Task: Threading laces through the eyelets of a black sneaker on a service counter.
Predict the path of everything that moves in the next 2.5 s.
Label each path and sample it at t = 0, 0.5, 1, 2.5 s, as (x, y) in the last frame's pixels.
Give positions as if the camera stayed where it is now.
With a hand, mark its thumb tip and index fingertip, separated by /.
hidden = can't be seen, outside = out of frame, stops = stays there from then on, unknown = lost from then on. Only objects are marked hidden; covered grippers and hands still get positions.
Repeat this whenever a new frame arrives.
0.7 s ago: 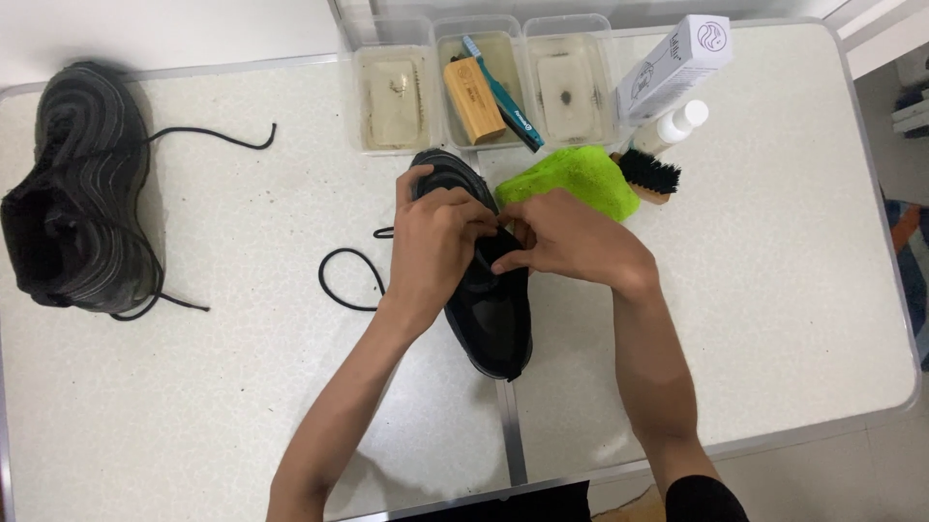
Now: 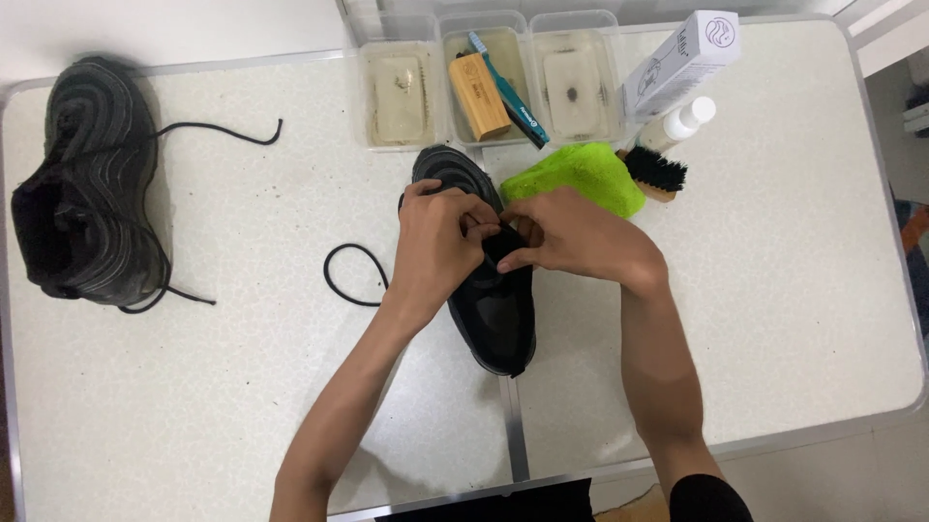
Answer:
left hand: (488, 230)/(494, 226) (493, 224)/(506, 225) (497, 228)/(517, 221) (504, 244)/(513, 234)
right hand: (495, 267)/(498, 224) (502, 225)/(501, 246) (508, 250)/(495, 224) (502, 264)/(485, 205)

